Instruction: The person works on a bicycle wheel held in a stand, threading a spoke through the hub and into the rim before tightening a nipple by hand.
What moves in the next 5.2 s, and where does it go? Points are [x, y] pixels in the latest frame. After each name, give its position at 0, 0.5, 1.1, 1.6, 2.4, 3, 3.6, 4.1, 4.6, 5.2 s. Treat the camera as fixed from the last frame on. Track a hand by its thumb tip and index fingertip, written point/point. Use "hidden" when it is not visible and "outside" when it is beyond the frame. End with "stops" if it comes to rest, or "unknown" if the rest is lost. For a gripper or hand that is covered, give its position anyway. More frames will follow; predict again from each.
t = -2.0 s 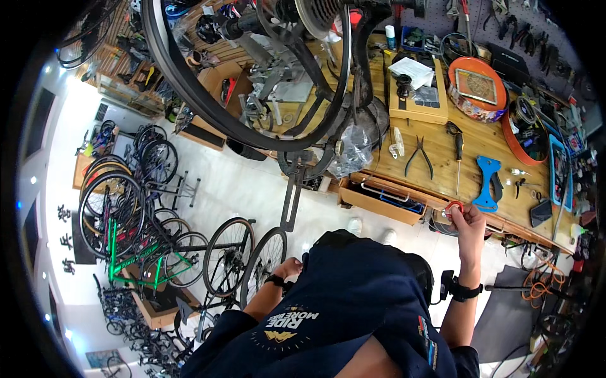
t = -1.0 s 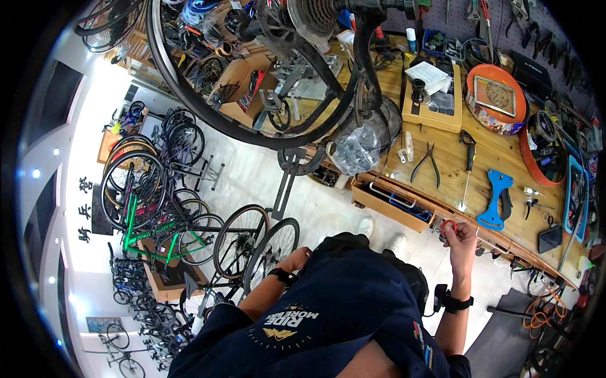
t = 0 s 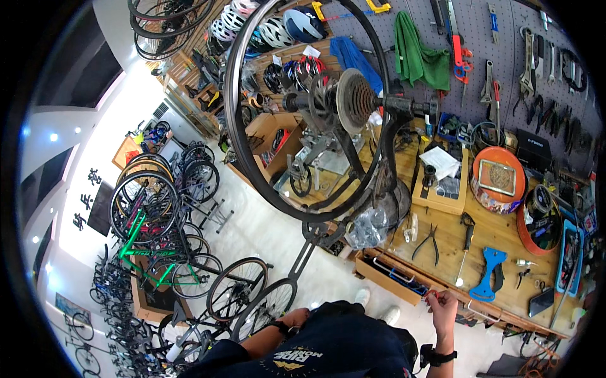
small red spoke wrench: [431, 296] [427, 291] [449, 249] stops
left hand: [310, 322]/[308, 316] [312, 319]/[310, 315] [313, 318]/[311, 316] [309, 315]/[308, 315] [314, 293]/[313, 293] [312, 296]/[311, 295] [310, 299]/[309, 300] [312, 294]/[309, 296] [313, 298]/[312, 298] [310, 293]/[308, 294]
right hand: [432, 294]/[431, 299] [427, 292]/[429, 297] [446, 253]/[449, 251] [449, 252]/[450, 251] [432, 210]/[440, 207] [402, 100]/[404, 86] [407, 98]/[421, 97] [404, 98]/[418, 96] [405, 98]/[420, 96] [401, 94]/[420, 95]

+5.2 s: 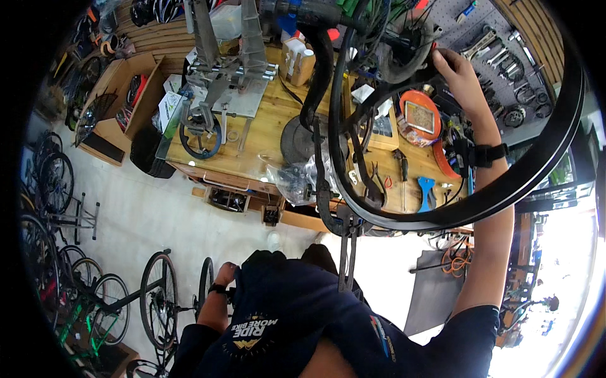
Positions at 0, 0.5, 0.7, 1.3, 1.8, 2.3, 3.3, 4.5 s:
left hand: [239, 269]/[237, 270] [224, 266]/[222, 266] [219, 266]/[217, 266] [224, 268]/[221, 268] [224, 268]/[221, 269] [224, 269]/[222, 269] [223, 223]/[223, 221] [314, 207]/[311, 177]
right hand: [432, 53]/[431, 54] [431, 53]/[424, 47] [428, 46]/[423, 58] [429, 45]/[424, 53] [428, 46]/[424, 53] [429, 46]/[424, 54] [455, 50]/[432, 47] [370, 218]/[382, 209]

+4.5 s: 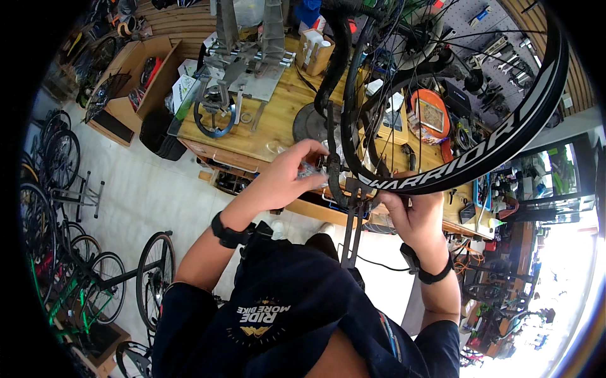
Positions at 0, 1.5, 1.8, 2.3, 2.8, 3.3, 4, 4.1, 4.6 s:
left hand: [324, 182]/[324, 153] [327, 166]/[322, 154] [324, 168]/[321, 155] [325, 160]/[319, 158] [325, 155]/[318, 162] stops
right hand: [380, 192]/[392, 185] [572, 71]/[546, 69] [392, 198]/[391, 204] [389, 175]/[385, 179] [392, 170]/[382, 180] [390, 171]/[379, 177] [354, 184]/[340, 176] [353, 179]/[337, 171] [348, 179]/[332, 165]

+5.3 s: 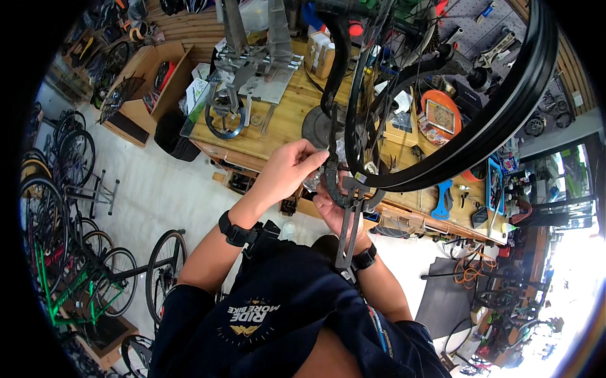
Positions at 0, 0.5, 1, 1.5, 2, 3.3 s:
black bicycle wheel: [443, 71] [443, 71] [443, 71] [443, 71] [443, 71] [367, 69]
left hand: [324, 156]/[318, 162] [326, 155]/[319, 161] [325, 156]/[319, 162] [324, 157]/[319, 162] [324, 158]/[317, 162] outside
right hand: [345, 183]/[341, 172] [342, 182]/[340, 183] [351, 174]/[335, 161] [342, 171]/[333, 161] [346, 174]/[339, 161] [400, 175]/[399, 171]

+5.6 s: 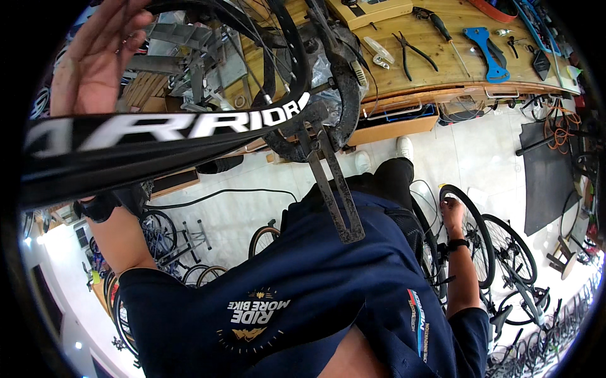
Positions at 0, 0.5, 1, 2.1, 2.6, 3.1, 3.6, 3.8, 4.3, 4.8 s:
black bicycle wheel: [175, 71] [175, 65] [176, 59] [230, 51] outside [340, 22] outside outside outside outside
right hand: [444, 202]/[444, 199] [440, 205]/[438, 202] [439, 207]/[437, 204] [442, 204]/[440, 203] [451, 205]/[449, 200] [442, 215]/[442, 213] [453, 216]/[450, 212] [451, 206]/[445, 200] [463, 214]/[462, 206] [458, 206]/[457, 200]

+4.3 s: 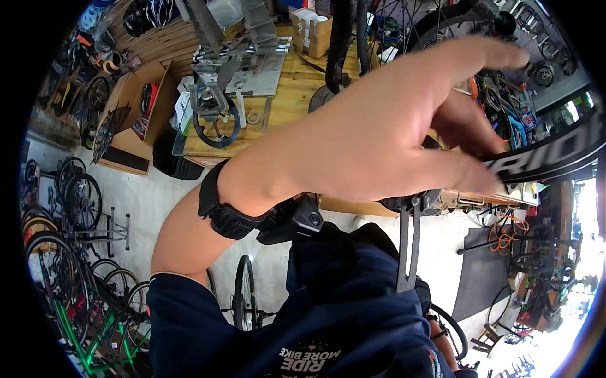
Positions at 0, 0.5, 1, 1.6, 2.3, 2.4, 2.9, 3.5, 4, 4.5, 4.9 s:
black bicycle wheel: [483, 76] [459, 71] [465, 90] [468, 82] [464, 92] [463, 95] [471, 106] [463, 100] [470, 108] [468, 102] [480, 115]
left hand: [477, 188]/[497, 62] [394, 103]/[422, 70] [400, 102]/[407, 85] [460, 98]/[459, 104] [452, 84]/[451, 104] [443, 94]/[447, 104] [418, 106]/[412, 115] [448, 112]/[437, 126] [419, 112]/[407, 117] [434, 114]/[421, 121] [394, 94]/[385, 96]
right hand: [413, 294]/[412, 287] [407, 286]/[406, 282] [406, 294]/[405, 291] [403, 290]/[404, 288] [402, 291]/[403, 287] [403, 292]/[404, 288] [404, 294]/[403, 290] stops

